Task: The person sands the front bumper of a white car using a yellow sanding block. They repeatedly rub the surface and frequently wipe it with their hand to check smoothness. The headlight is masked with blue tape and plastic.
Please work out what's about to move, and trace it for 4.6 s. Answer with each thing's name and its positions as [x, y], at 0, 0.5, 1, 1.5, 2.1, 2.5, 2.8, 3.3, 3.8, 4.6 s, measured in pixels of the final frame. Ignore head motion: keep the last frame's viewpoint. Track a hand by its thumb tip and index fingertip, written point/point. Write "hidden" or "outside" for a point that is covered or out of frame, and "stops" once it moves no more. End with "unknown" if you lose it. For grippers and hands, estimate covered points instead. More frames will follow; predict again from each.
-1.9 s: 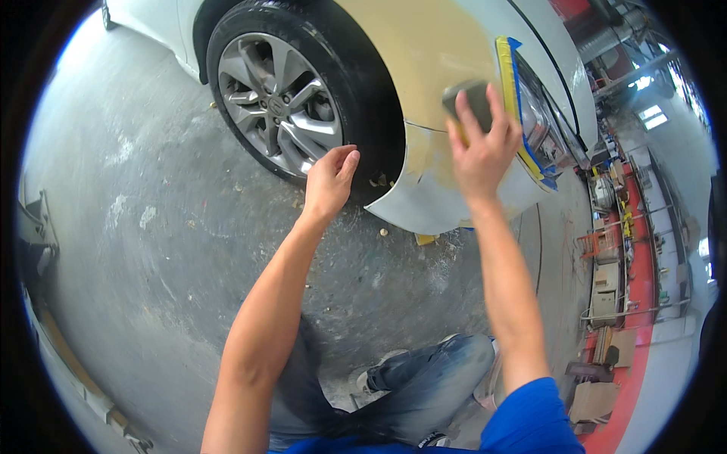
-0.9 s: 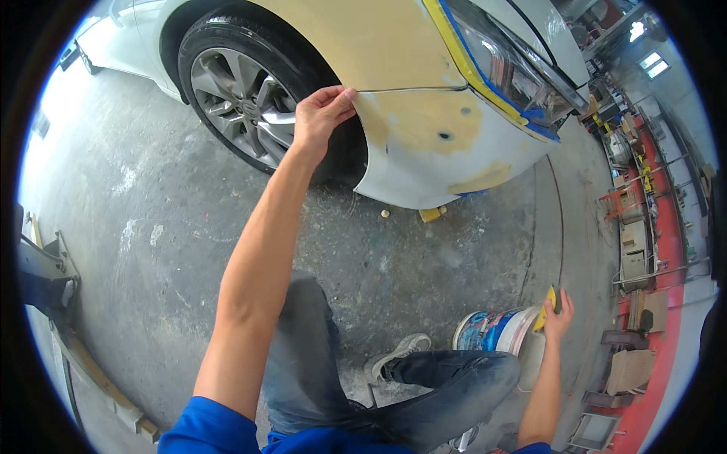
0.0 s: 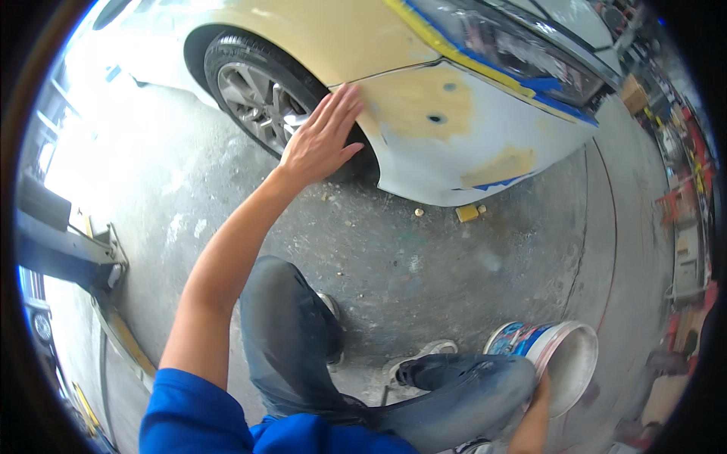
black sanding block: [572, 347] [561, 361] [556, 365] [550, 375] [544, 358] [553, 367] stops
yellow perforated sandpaper disc: [562, 343] [551, 351] [543, 359] [534, 382] [551, 362] [560, 351] [598, 259] [541, 231] [525, 224] [517, 221]
left hand: [356, 146]/[355, 100] [153, 262]/[144, 242] [377, 369]/[372, 361] [376, 421]/[365, 420] [413, 236]/[416, 223] [478, 152]/[496, 141] [537, 225]/[558, 205] [527, 217]/[530, 198] [511, 225]/[508, 196] [520, 212]/[512, 204]
right hand: [540, 362]/[529, 358] [543, 352]/[564, 345] [540, 361]/[559, 353] [532, 386]/[553, 375] [511, 351]/[512, 353] [576, 349]/[573, 350] [616, 256]/[612, 253] [558, 193]/[535, 193] [541, 213]/[534, 209] [535, 202]/[534, 190]

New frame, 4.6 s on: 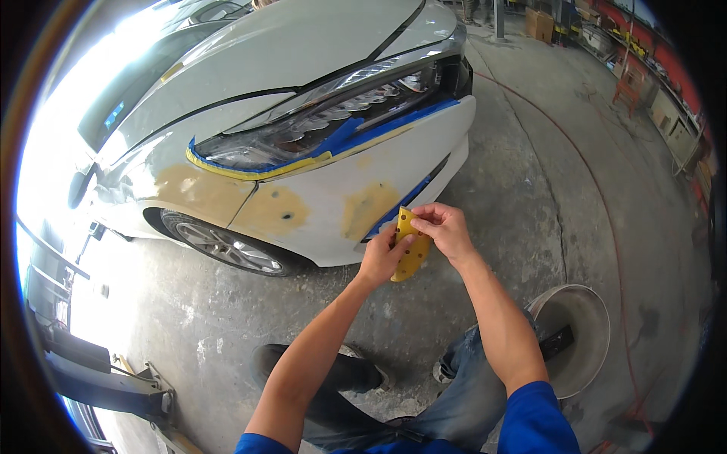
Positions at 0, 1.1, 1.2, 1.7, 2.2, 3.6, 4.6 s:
yellow perforated sandpaper disc: [410, 245] [433, 187] [435, 168] [415, 162] [403, 166] [339, 205] [355, 207]
left hand: [410, 236]/[405, 232] [273, 102]/[268, 68] [274, 102]/[268, 67] [274, 102]/[268, 67] [275, 100]/[268, 68] [277, 105]/[266, 71] [273, 106]/[263, 72]
right hand: [411, 222]/[410, 211] [428, 152]/[425, 159] [426, 136]/[424, 144] [414, 127]/[419, 135] [395, 133]/[398, 142] [355, 155]/[357, 165] [357, 159]/[357, 168]

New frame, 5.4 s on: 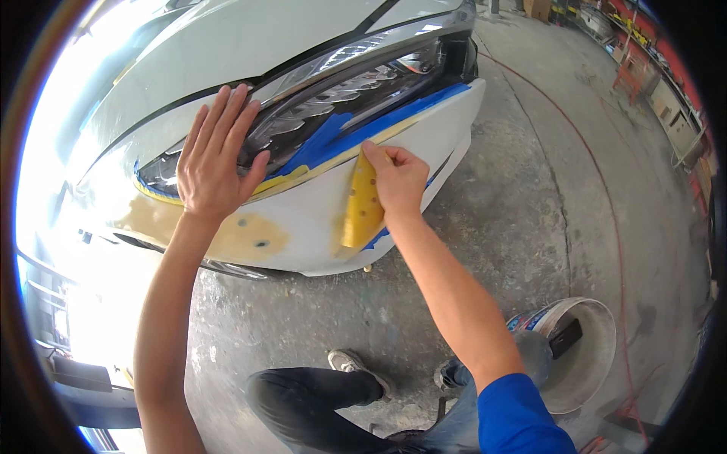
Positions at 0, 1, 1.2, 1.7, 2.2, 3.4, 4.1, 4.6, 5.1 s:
yellow perforated sandpaper disc: [362, 203] [420, 148] [422, 150] [417, 153] [405, 168] [415, 151] [565, 345] [567, 300] [562, 227]
right hand: [376, 140]/[380, 150] [431, 110]/[431, 121] [428, 111]/[428, 121] [426, 112]/[429, 121] [421, 116]/[423, 126] [432, 111]/[433, 121] [577, 321]/[570, 324] [524, 349]/[525, 344] [537, 209]/[540, 206]

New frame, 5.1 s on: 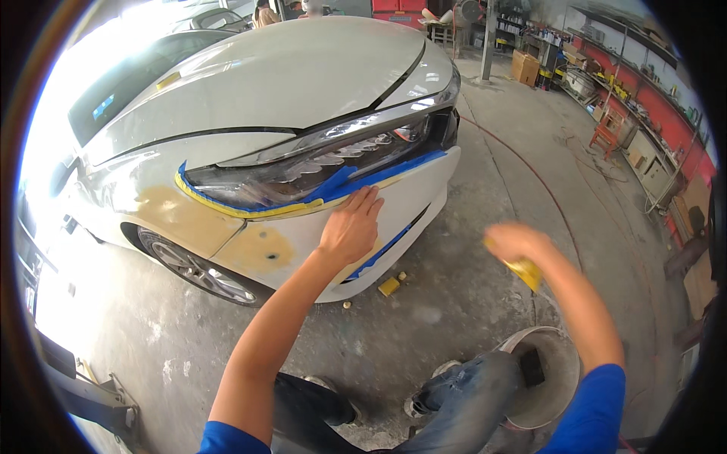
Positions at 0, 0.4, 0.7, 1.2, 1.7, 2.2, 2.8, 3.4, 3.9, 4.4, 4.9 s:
yellow perforated sandpaper disc: [520, 267] [431, 195] [430, 226] [384, 237] [397, 250] [398, 255] [403, 230] [408, 199] [406, 193] [389, 195] [414, 196]
left hand: [376, 223]/[382, 198] [401, 207]/[409, 189] [409, 236]/[418, 204] [375, 238]/[370, 235] [391, 242]/[391, 243] [387, 234]/[388, 240] [272, 151]/[282, 126] [274, 152]/[286, 126] [274, 150]/[285, 124] [275, 157]/[281, 131] [277, 158]/[283, 132]
right hand: [498, 252]/[501, 250] [416, 159]/[420, 152] [429, 194]/[426, 199] [407, 211]/[392, 216] [391, 224]/[393, 217] [388, 226]/[389, 218] [365, 204]/[353, 197] [364, 209]/[351, 198] [364, 210]/[350, 199] [355, 213]/[340, 204] [370, 206]/[359, 197]

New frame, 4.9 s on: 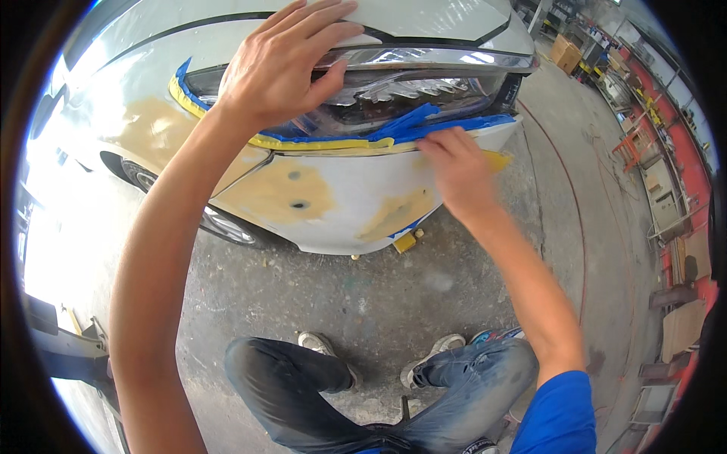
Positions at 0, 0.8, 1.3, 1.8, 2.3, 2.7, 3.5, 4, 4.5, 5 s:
yellow perforated sandpaper disc: [493, 162] [482, 164] [491, 168] [417, 205] [379, 209] [397, 207] [428, 195] [465, 181] [462, 179] [457, 167]
left hand: [334, 68]/[355, 33] [327, 57]/[352, 25] [326, 57]/[355, 23] [325, 62]/[354, 29] [325, 64]/[352, 31] [326, 62]/[356, 27] [318, 68]/[347, 32] [316, 68]/[344, 33] [315, 69]/[343, 34] [306, 75]/[333, 37]
right hand: [433, 159]/[423, 145] [421, 165]/[412, 146] [428, 164]/[421, 146] [415, 159]/[414, 162] [386, 155]/[382, 171] [412, 148]/[405, 165] [419, 143]/[419, 153] [458, 134]/[456, 142] stops

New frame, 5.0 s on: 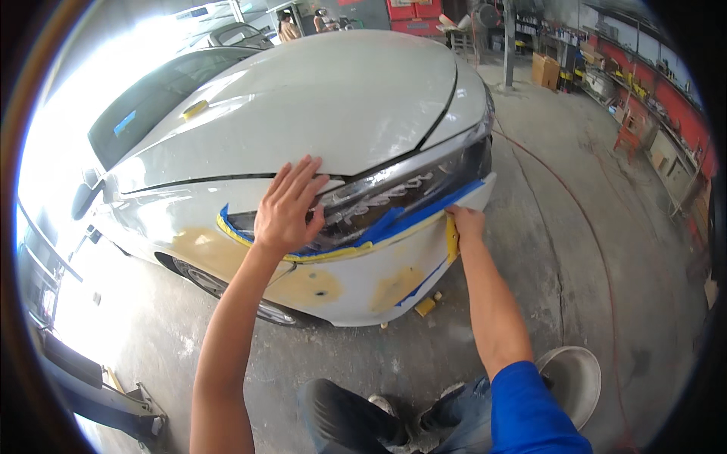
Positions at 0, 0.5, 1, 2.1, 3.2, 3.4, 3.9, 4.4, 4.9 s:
yellow perforated sandpaper disc: [451, 236] [437, 246] [444, 247] [484, 210] [483, 211] [489, 208] [493, 209] [480, 212] [587, 344]
right hand: [448, 205]/[449, 214] [430, 214]/[432, 219] [435, 214]/[439, 220] [452, 229]/[441, 219] [455, 224]/[446, 214] [463, 218]/[452, 205] [467, 216]/[456, 206] [452, 225]/[439, 216] [601, 328]/[605, 322]

